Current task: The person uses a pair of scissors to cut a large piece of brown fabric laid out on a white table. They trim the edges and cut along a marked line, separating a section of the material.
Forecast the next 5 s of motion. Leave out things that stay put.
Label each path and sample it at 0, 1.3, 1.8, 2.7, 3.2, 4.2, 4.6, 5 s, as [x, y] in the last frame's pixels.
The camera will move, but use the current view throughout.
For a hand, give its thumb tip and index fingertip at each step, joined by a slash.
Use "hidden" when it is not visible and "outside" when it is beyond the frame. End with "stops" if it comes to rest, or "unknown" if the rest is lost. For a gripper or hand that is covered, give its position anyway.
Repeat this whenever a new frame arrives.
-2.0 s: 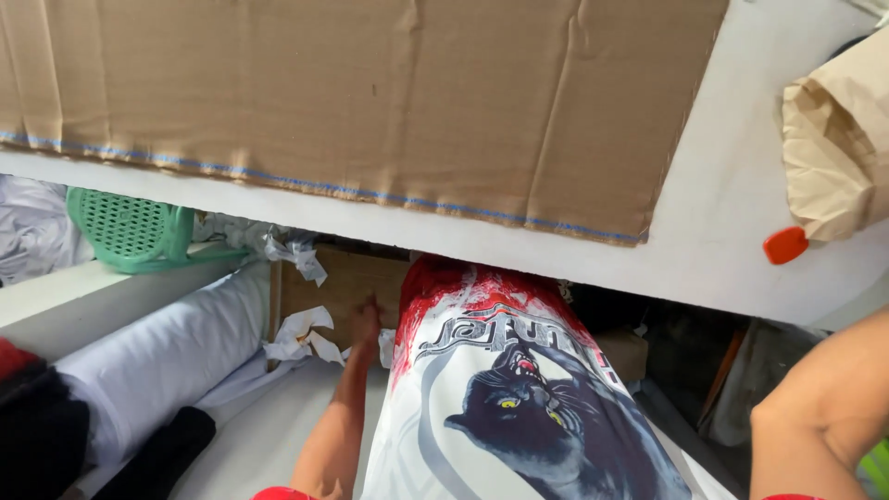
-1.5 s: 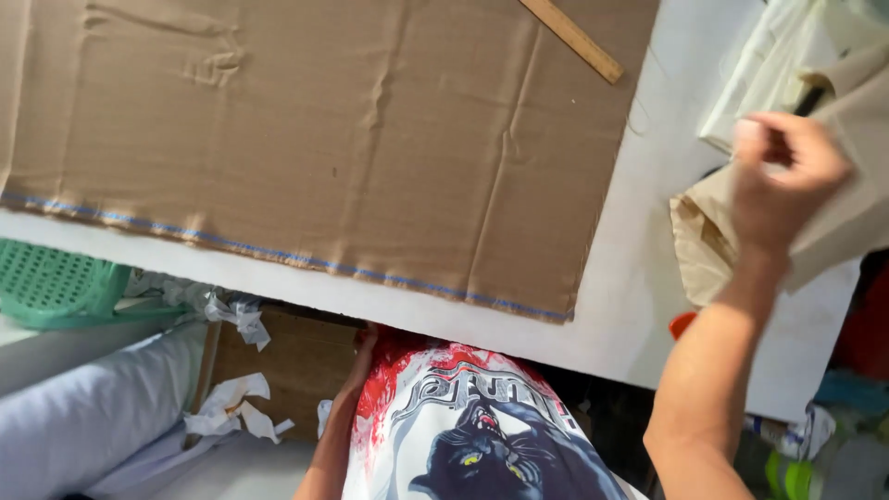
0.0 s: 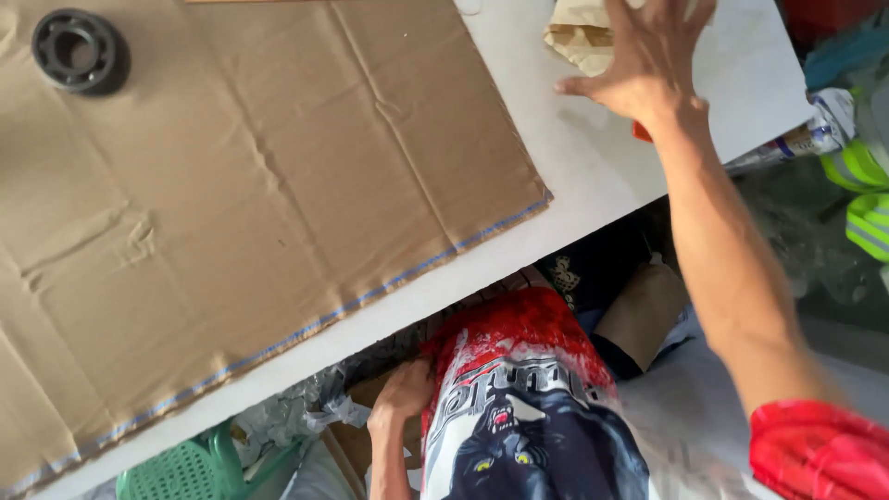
black tailor's scissors: hidden outside [541, 97] [449, 288] [539, 174] [605, 88] [584, 89] [564, 115]
crumpled tan pattern paper: [590, 35] outside outside stops
left hand: [432, 374]/[434, 379] outside [552, 122]/[548, 155] [677, 256]/[659, 251] [549, 314]/[537, 311] [512, 209]/[427, 289] [530, 189]/[431, 271] [538, 167]/[448, 252]
right hand: [561, 84]/outside [692, 52]/[698, 14] [661, 108]/[643, 89] [513, 209]/[433, 196] [605, 160]/[555, 135] [682, 45]/[626, 52] [669, 23]/[613, 48] [648, 39]/[595, 67]

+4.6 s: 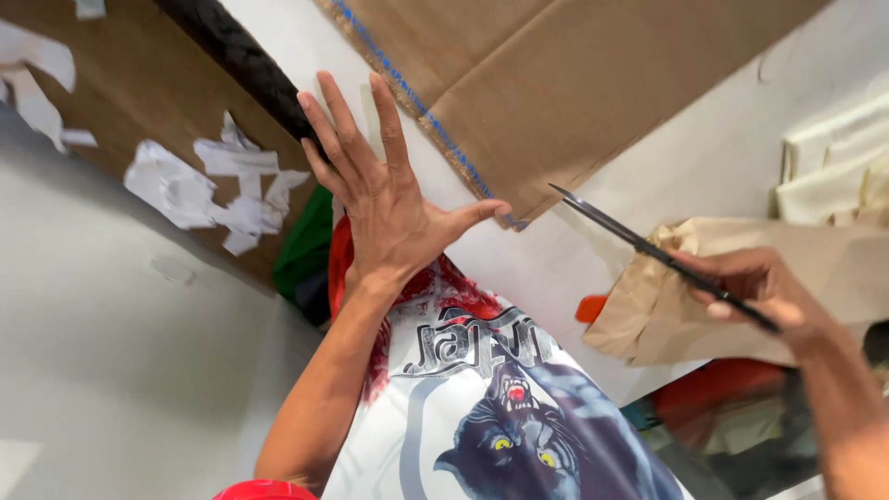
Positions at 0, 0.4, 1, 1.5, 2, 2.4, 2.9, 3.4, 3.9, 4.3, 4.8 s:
black tailor's scissors: [653, 251] [644, 249] [636, 247] [630, 245] [626, 242] [620, 240] [610, 242] [593, 236] [579, 225] [568, 220] [554, 211]
left hand: [523, 211]/[381, 85] [546, 211]/[413, 107] [542, 206]/[423, 118] [543, 208]/[424, 115] [546, 209]/[425, 115] [547, 205]/[424, 114] [548, 206]/[423, 113] [545, 209]/[422, 115] [547, 214]/[425, 116] stops
right hand: [706, 314]/[672, 258] [703, 305]/[664, 251] [687, 306]/[654, 247] [678, 308]/[651, 246] [674, 306]/[649, 246] [664, 307]/[643, 247] [650, 310]/[632, 248] [628, 307]/[614, 247] [614, 297]/[601, 238] [599, 296]/[590, 235] [582, 287]/[574, 225]

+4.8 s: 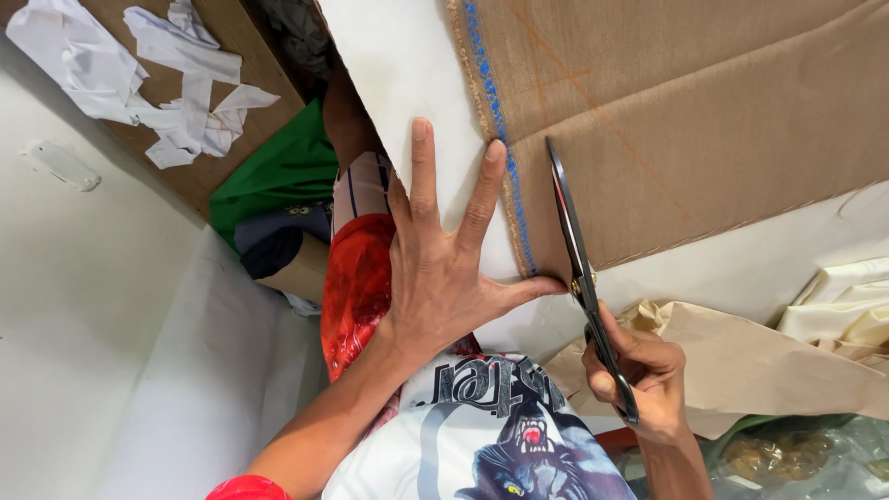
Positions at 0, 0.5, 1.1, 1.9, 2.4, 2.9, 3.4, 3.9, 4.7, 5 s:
black tailor's scissors: [585, 285] [579, 270] [579, 255] [573, 243] [570, 242] [563, 229] [563, 216] [561, 203] [556, 186] [553, 162]
left hand: [574, 292]/[493, 154] [572, 292]/[495, 156] [573, 291]/[493, 154] [569, 307]/[483, 155] [533, 136]/outside [530, 144]/outside [530, 146]/outside [529, 147]/outside [528, 150]/outside [527, 153]/outside
right hand: [595, 383]/[602, 307] [591, 369]/[597, 294] [585, 353]/[596, 281] [588, 346]/[594, 267] [593, 354]/[578, 264] [566, 330]/[580, 253] [573, 325]/[580, 242] [570, 311]/[579, 228] [557, 291]/[576, 209] [558, 281]/[576, 194]

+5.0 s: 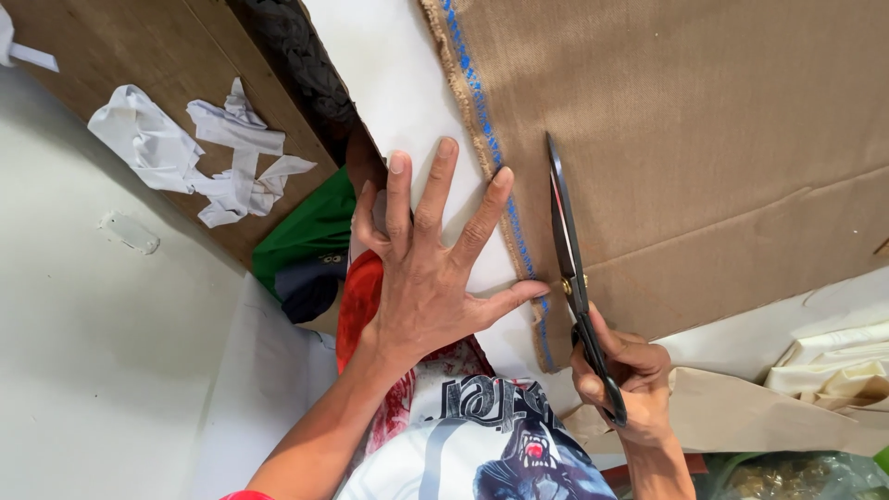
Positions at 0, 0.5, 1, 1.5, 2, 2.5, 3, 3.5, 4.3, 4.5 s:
black tailor's scissors: [575, 286] [574, 272] [571, 276] [572, 263] [571, 249] [575, 231] [571, 206] [568, 185] [558, 133] [555, 136]
left hand: [557, 290]/[507, 179] [552, 291]/[506, 188] [557, 185]/[475, 21] [552, 204]/outside [540, 216]/outside [533, 216]/outside [538, 211]/outside [542, 207]/outside [533, 210]/[462, 10] [531, 212]/[461, 10]
right hand: [584, 384]/[594, 310] [586, 378]/[592, 300] [581, 373]/[590, 299] [591, 369]/[587, 285] [589, 358]/[589, 277] [598, 346]/[589, 257] [593, 323]/[589, 233] [587, 302]/[587, 210] [573, 262]/[585, 170] [564, 261]/[582, 169]

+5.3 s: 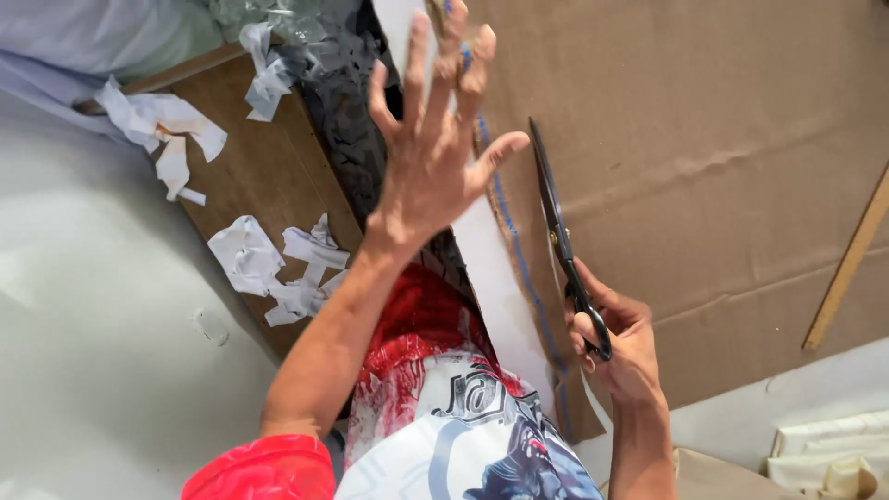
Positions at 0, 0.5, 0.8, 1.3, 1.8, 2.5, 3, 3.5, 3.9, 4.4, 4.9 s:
black tailor's scissors: [560, 242] [554, 236] [557, 230] [554, 227] [556, 203] [550, 181] [544, 155] [537, 134] [542, 138] [540, 125] [534, 128]
left hand: [534, 147]/[486, 43] [519, 169]/[454, 5] [517, 181]/[455, 10] [520, 184]/[453, 13] [523, 185]/[454, 14] [521, 184]/[455, 18] [522, 184]/[455, 21] [519, 182]/[458, 24] [522, 130]/outside [491, 42]/outside [489, 23]/outside
right hand: [583, 322]/[580, 266] [565, 319]/[565, 262] [572, 305]/[568, 255] [570, 301]/[569, 255] [575, 275]/[571, 228] [563, 252]/[565, 206] [556, 224]/[557, 182] [552, 205]/[553, 163] [558, 205]/[554, 164] [566, 185]/[552, 151] [549, 192]/[551, 153]

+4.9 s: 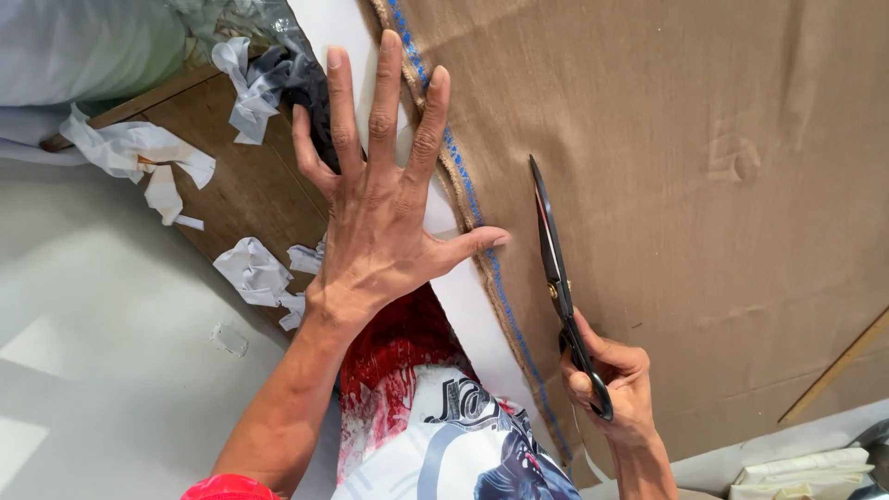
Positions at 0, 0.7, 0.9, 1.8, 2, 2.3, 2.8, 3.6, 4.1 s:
black tailor's scissors: [560, 292] [567, 266] [565, 256] [555, 239] [556, 231] [548, 220] [546, 199] [549, 195] [536, 223]
left hand: [525, 243]/[444, 78] [517, 250]/[443, 76] [516, 251]/[443, 75] [514, 249]/[445, 82] [514, 251]/[446, 84] [516, 248]/[445, 82] [517, 248]/[446, 86] [519, 252]/[446, 82] [488, 85]/outside
right hand: [575, 385]/[575, 315] [595, 362]/[577, 290] [594, 353]/[576, 278] [571, 334]/[572, 265] [584, 331]/[570, 255] [566, 320]/[567, 247] [571, 303]/[557, 227] [566, 294]/[559, 219] [566, 315]/[554, 245]

